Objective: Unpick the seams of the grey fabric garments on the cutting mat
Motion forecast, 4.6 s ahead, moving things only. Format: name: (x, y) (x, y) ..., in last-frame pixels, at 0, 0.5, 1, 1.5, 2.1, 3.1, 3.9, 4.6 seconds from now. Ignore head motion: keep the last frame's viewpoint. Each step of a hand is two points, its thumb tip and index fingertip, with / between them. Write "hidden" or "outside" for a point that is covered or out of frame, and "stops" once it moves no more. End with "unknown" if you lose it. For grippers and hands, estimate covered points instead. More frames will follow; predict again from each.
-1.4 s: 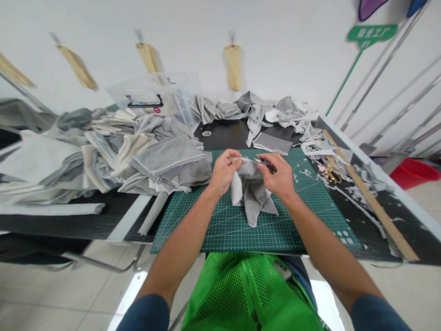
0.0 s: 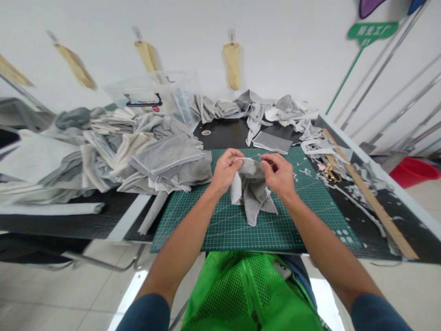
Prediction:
left hand: (246, 161)/(242, 158) (248, 163)/(247, 162) (248, 163)/(247, 162) (251, 165)/(249, 162) (255, 168)/(247, 158) (246, 163)/(243, 155) (248, 164)/(244, 155) (239, 167)/(239, 166)
right hand: (263, 163)/(259, 159) (259, 166)/(256, 161) (256, 170)/(253, 166) (257, 170)/(253, 166) (257, 169)/(253, 166) (255, 168)/(253, 162) (261, 163)/(259, 160) (261, 165)/(264, 167)

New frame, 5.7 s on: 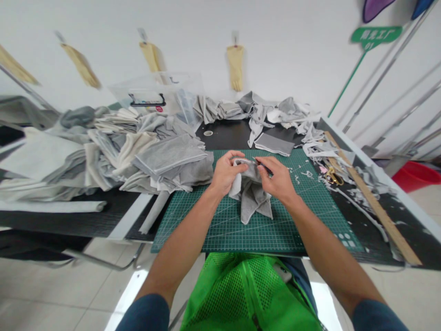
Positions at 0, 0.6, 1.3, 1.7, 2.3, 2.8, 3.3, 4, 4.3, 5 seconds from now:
left hand: (250, 168)/(243, 157) (253, 168)/(247, 156) (254, 168)/(248, 157) (253, 168)/(248, 157) (253, 169)/(248, 158) (254, 169)/(248, 158) (253, 168)/(246, 163) (250, 166)/(251, 165) (252, 168)/(253, 167) (252, 170)/(253, 168)

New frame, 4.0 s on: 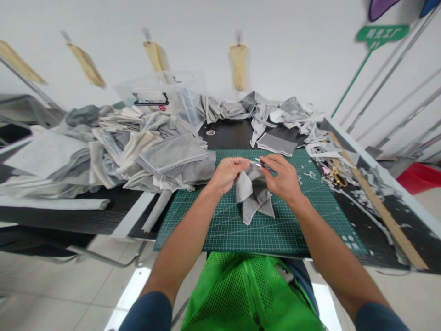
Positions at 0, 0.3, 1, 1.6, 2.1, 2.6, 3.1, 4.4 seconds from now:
black thread snips: (264, 165) (263, 166) (261, 167) (269, 172) (275, 169) (272, 171) (267, 166) (265, 168)
left hand: (253, 165)/(254, 165) (255, 168)/(256, 167) (255, 170)/(256, 168) (256, 183)/(257, 172) (250, 168)/(249, 167) (253, 168)/(238, 168) (254, 168)/(243, 159) (253, 167)/(245, 157)
right hand: (262, 169)/(258, 160) (261, 169)/(257, 162) (261, 169)/(256, 167) (256, 174)/(258, 175) (261, 168)/(265, 172) (259, 171)/(262, 171) (260, 169)/(260, 161) (262, 169)/(259, 165)

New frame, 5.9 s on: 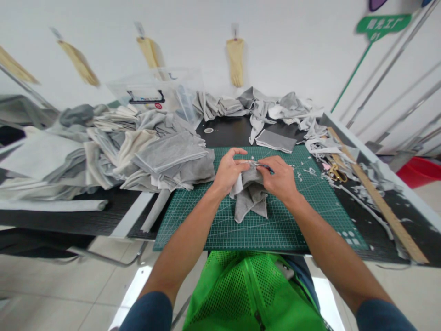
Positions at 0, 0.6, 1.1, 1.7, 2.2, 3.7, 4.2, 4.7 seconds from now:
black thread snips: (263, 166) (264, 166) (263, 166) (264, 166) (263, 167) (263, 167) (264, 166) (272, 165)

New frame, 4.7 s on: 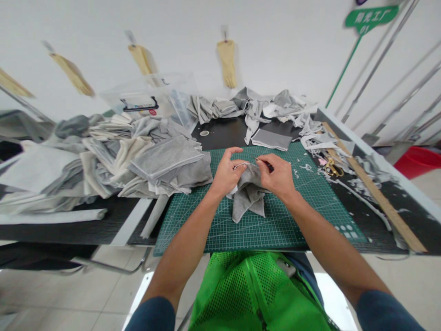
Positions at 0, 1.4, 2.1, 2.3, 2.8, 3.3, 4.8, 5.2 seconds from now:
left hand: (249, 167)/(242, 152) (244, 162)/(239, 154) (245, 163)/(240, 154) (245, 164)/(240, 155) (246, 162)/(242, 155) (241, 157)/(241, 160) (253, 167)/(248, 161) (245, 166)/(244, 163)
right hand: (260, 163)/(256, 163) (254, 167)/(248, 159) (255, 167)/(248, 159) (255, 166)/(248, 159) (258, 163)/(254, 158) (255, 165)/(256, 169) (249, 172)/(248, 171) (256, 166)/(257, 169)

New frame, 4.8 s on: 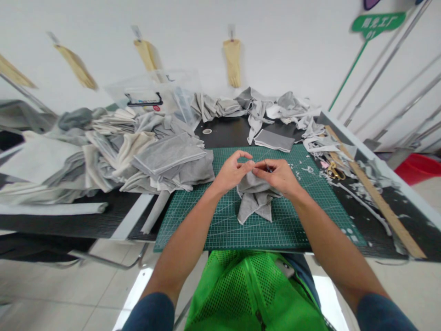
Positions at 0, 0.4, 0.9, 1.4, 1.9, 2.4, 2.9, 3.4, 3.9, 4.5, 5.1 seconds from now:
black thread snips: (268, 168) (273, 164) (272, 164) (274, 161) (276, 161) (266, 161) (278, 162) (281, 159) (273, 158) (264, 164) (262, 165)
left hand: (257, 166)/(252, 160) (249, 166)/(247, 163) (255, 164)/(251, 164) (251, 163)/(251, 165) (252, 162)/(249, 163) (249, 163)/(242, 156) (252, 163)/(251, 163) (249, 160)/(249, 164) (246, 159)/(244, 161) (247, 160)/(242, 156) (250, 163)/(245, 157)
right hand: (253, 171)/(251, 171) (260, 166)/(260, 169) (255, 167)/(256, 168) (262, 156)/(259, 164) (261, 160)/(263, 164) (258, 165)/(256, 155) (260, 160)/(261, 164) (267, 153)/(270, 165) (262, 160)/(259, 156) (255, 167)/(254, 159) (255, 167)/(253, 161)

